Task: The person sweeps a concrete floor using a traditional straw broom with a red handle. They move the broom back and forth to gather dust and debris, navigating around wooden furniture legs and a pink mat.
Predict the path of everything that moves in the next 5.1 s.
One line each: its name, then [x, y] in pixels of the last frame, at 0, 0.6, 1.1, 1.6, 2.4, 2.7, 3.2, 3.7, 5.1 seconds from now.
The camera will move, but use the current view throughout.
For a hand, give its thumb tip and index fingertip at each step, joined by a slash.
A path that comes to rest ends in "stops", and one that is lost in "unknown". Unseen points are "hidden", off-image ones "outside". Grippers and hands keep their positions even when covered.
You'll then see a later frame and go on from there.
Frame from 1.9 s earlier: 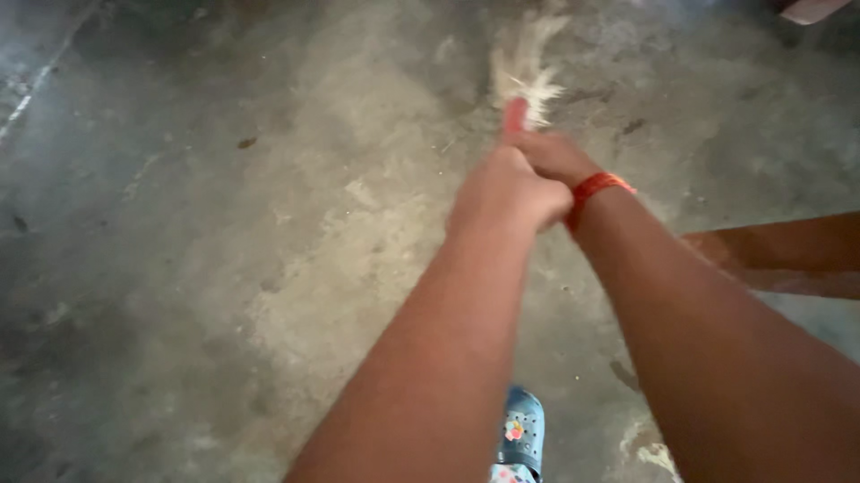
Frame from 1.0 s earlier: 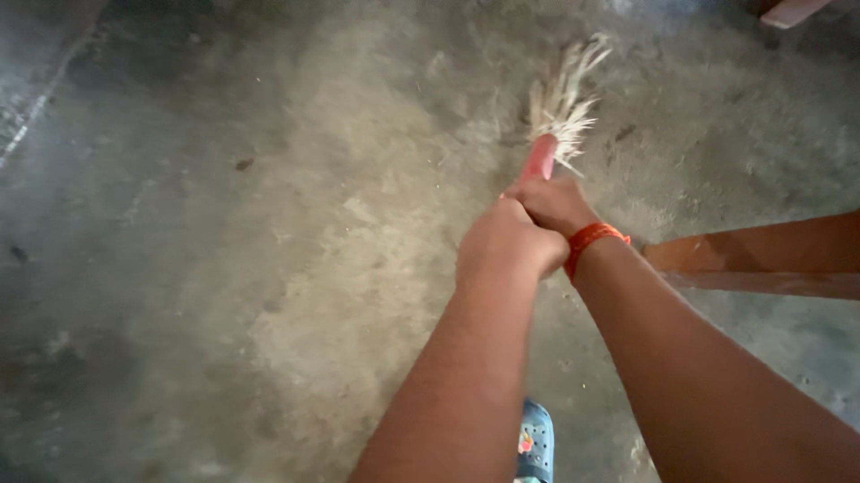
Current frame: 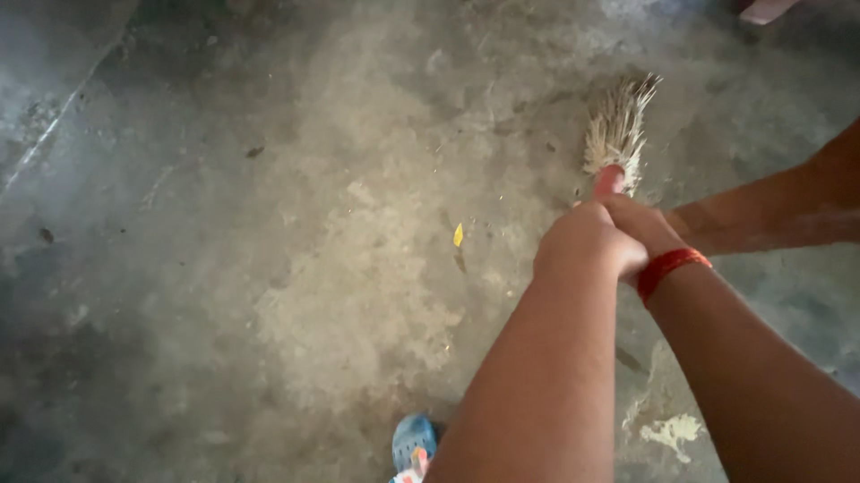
straw broom with red handle: [611, 169] [484, 189] [571, 236] [445, 232] [499, 278] [502, 283] [630, 330] [761, 385] outside
left hand: [611, 247]/[585, 217] [489, 310]/[471, 280] [552, 315]/[538, 291] [415, 348]/[414, 329] [440, 387]/[444, 373] [441, 388]/[449, 379] [582, 426]/[574, 415] outside/[740, 428] outside
right hand: [598, 228]/[603, 231] [463, 242]/[466, 255] [538, 247]/[545, 259] [412, 272]/[415, 286] [452, 310]/[455, 315] [449, 308]/[446, 320] [612, 312]/[569, 335] [749, 368]/[690, 397] outside

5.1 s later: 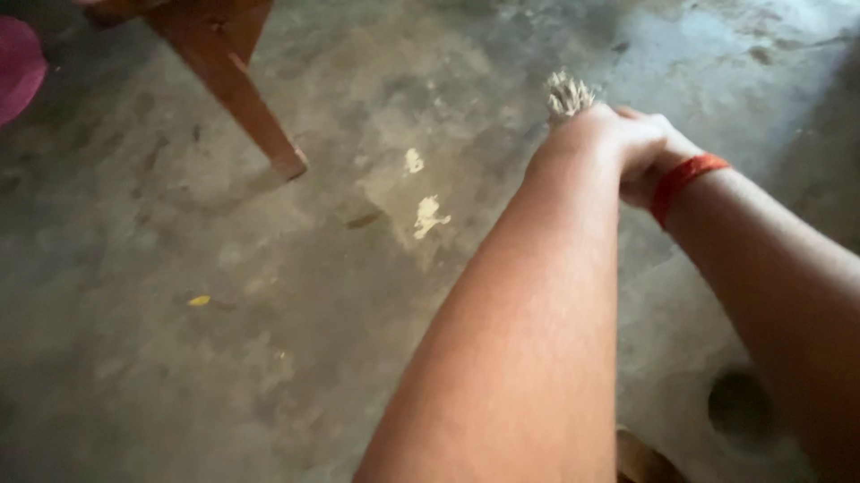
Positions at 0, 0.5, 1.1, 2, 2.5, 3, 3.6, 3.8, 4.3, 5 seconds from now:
straw broom with red handle: [572, 105] [656, 139] [591, 185] [589, 210] [562, 197] [403, 246] [551, 202] [644, 208] [701, 239] [599, 209]
left hand: [615, 187]/[587, 149] [715, 189]/[681, 157] [637, 238]/[605, 205] [615, 291]/[588, 250] [605, 306]/[588, 276] [431, 353]/[428, 329] [573, 290]/[556, 271] [667, 291]/[641, 274] [717, 307]/[683, 292] [638, 310]/[607, 289]
right hand: [572, 160]/[578, 176] [661, 168]/[661, 192] [582, 196]/[572, 227] [557, 241]/[559, 257] [557, 240]/[555, 253] [399, 282]/[409, 300] [538, 224]/[536, 241] [624, 229]/[618, 247] [658, 263]/[655, 279] [581, 259]/[582, 271]

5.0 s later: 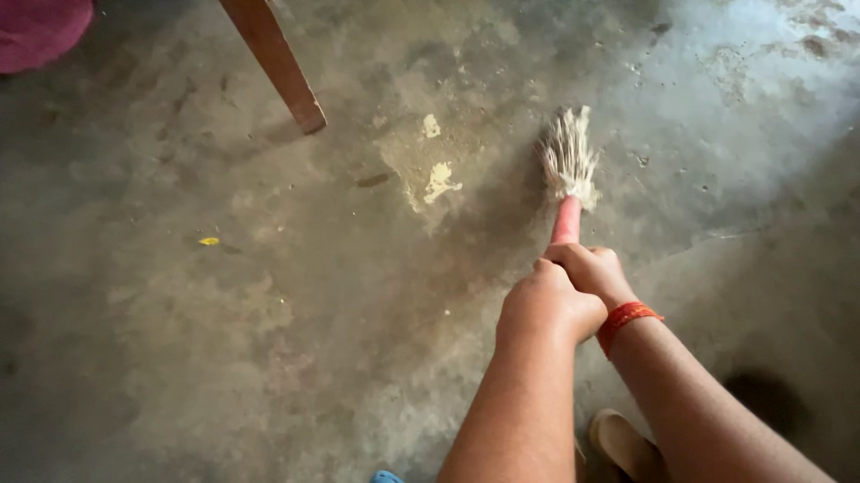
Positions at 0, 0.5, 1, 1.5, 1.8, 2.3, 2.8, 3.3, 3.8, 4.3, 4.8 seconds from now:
straw broom with red handle: [570, 200] [405, 219] [323, 235] [170, 292] [115, 274] [144, 288] [16, 298] [120, 266] outside [24, 286] outside
left hand: [582, 307]/[562, 283] [390, 345]/[376, 317] [353, 376]/[342, 345] [207, 401]/[215, 386] [157, 375]/[170, 358] [138, 394]/[154, 378] [78, 370]/[97, 354] [100, 330]/[120, 315] outside outside/[30, 341] outside
right hand: [547, 251]/[548, 263] [378, 291]/[386, 298] [334, 313]/[344, 317] [195, 347]/[222, 352] [153, 316]/[183, 320] [168, 330]/[196, 336] [84, 326]/[123, 331] [161, 276]/[186, 289] outside/[60, 357] [51, 314]/[87, 300] outside/[22, 358]

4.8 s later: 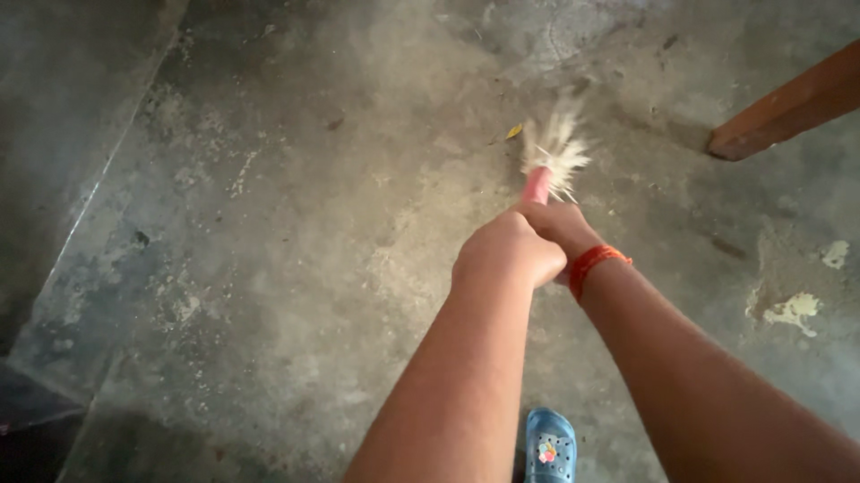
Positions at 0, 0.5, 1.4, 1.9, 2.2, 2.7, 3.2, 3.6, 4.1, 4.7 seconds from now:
straw broom with red handle: [540, 170] [621, 145] [534, 132] [674, 154] [613, 155] [537, 129] [601, 184] [511, 154] [691, 145] [704, 179]
small yellow leaf: [515, 131] [515, 131] [515, 131] [515, 131] [515, 131] [515, 131] [515, 131] [463, 139] [442, 138] [442, 138]
left hand: [541, 262]/[528, 245] [643, 242]/[627, 226] [590, 223]/[572, 210] [709, 226]/[686, 211] [625, 261]/[608, 246] [595, 227]/[574, 215] [608, 262]/[592, 245] [563, 254]/[542, 244] [687, 237]/[660, 223] [703, 241]/[679, 228]
right hand: [512, 210]/[518, 224] [598, 181]/[601, 193] [542, 164]/[542, 180] [667, 171]/[660, 186] [600, 201]/[590, 213] [529, 160]/[535, 185] [583, 199]/[578, 219] [506, 198]/[511, 213] [655, 172]/[647, 197] [664, 197]/[643, 228]

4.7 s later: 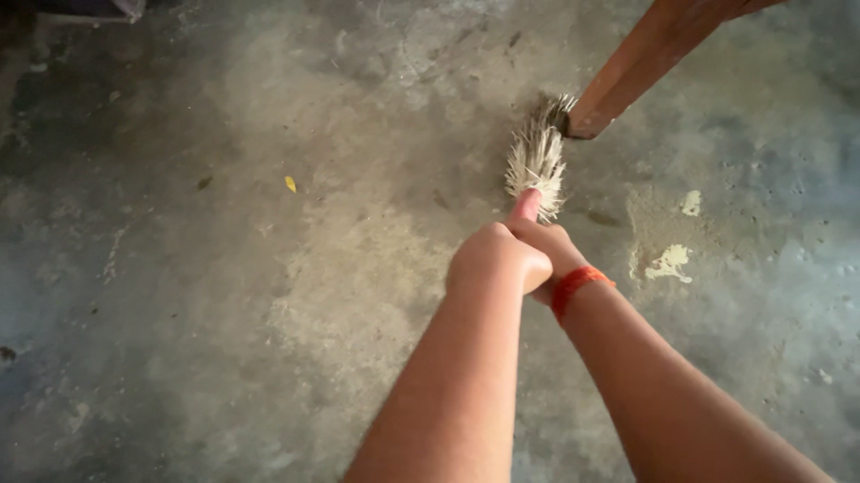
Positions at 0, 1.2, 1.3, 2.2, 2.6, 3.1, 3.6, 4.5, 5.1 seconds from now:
straw broom with red handle: [531, 192] [588, 137] [572, 123] [608, 57] outside outside outside outside outside
left hand: [531, 255]/[518, 242] [604, 198]/[594, 188] [570, 193]/[562, 184] [618, 115]/[610, 110] [502, 62]/[500, 69] outside [535, 1]/[537, 1] outside outside
right hand: [504, 214]/[501, 242] [584, 143]/[569, 191] [548, 148]/[542, 178] [589, 116]/[588, 133] [491, 49]/[494, 74] outside [529, 4]/[531, 41] outside/[606, 12] outside

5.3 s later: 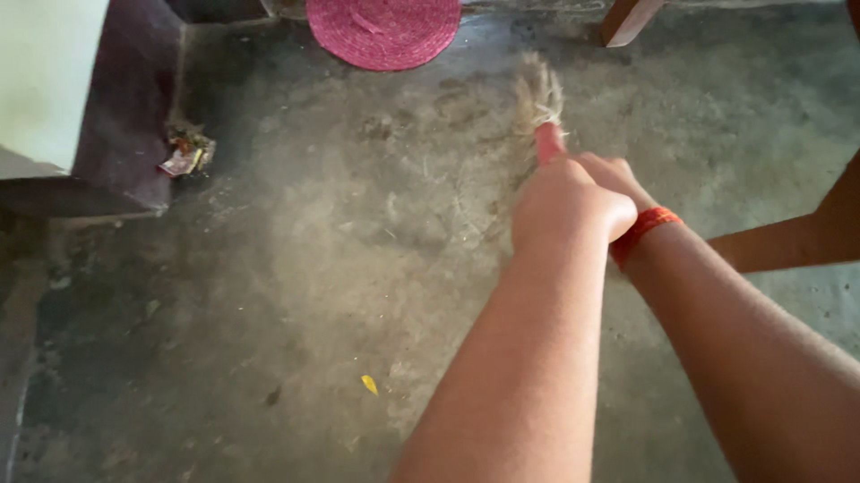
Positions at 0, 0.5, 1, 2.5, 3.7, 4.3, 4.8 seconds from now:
straw broom with red handle: [547, 127] [590, 145] [445, 132] [518, 197] [493, 246] [393, 323] [434, 320]
left hand: [602, 214]/[579, 197] [622, 192]/[602, 178] [514, 222]/[487, 213] unknown
right hand: [555, 154]/[558, 180] [594, 165]/[600, 182] [456, 181]/[458, 194] [514, 234]/[517, 239] [494, 290]/[506, 296] [380, 382]/[388, 385] [448, 365]/[450, 371]

